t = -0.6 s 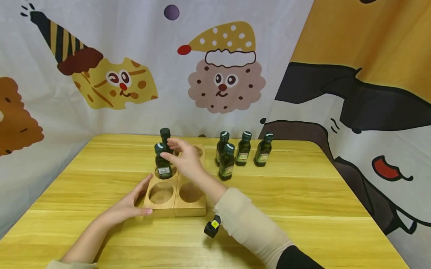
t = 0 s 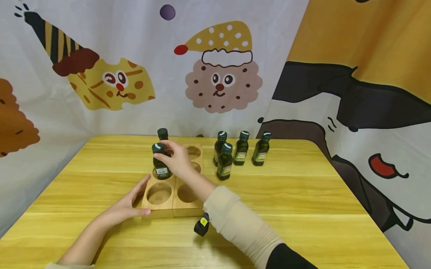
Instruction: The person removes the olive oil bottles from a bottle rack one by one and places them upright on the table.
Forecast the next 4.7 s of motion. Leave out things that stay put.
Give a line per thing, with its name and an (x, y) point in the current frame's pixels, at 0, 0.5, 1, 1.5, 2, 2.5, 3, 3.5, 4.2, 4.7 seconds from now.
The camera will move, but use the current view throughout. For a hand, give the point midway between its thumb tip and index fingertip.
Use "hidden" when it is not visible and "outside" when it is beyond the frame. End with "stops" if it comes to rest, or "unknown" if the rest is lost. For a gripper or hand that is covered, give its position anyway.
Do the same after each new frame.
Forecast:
green olive oil bottle with white-marked cap: (160, 162) (160, 162) (162, 159) (170, 157) (186, 159) (209, 162) (236, 159) (247, 155) (249, 152) (247, 157)
right hand: (156, 147) (157, 148) (158, 143) (166, 141) (185, 142) (209, 145) (239, 142) (252, 139) (254, 136) (251, 142)

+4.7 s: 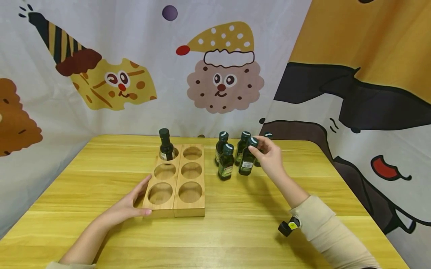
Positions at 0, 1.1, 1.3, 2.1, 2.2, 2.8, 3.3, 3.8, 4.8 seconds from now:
right hand: (252, 143) (251, 149) (251, 148) (242, 134) (236, 133) (192, 135) (172, 132) (166, 129) (162, 131)

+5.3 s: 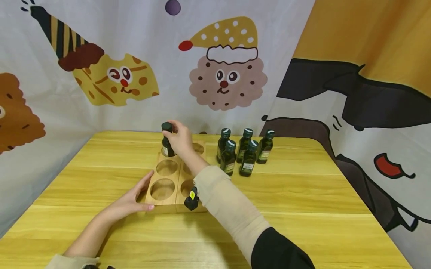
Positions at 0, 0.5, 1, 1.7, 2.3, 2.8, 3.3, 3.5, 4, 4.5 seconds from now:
dark round olive oil bottle with plain cap: (168, 140) (167, 133) (172, 131) (195, 142) (226, 145) (251, 146) (269, 146) (273, 147) (279, 145) (280, 144)
right hand: (164, 126) (163, 116) (167, 111) (194, 123) (229, 126) (259, 126) (278, 126) (282, 128) (289, 126) (290, 127)

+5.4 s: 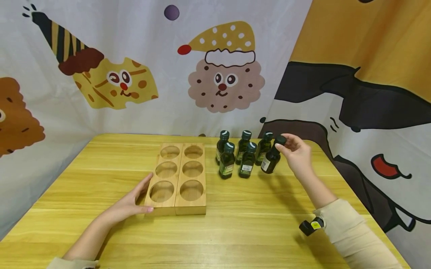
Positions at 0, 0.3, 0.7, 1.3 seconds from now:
right hand: (280, 140) (278, 144) (276, 148) (276, 149)

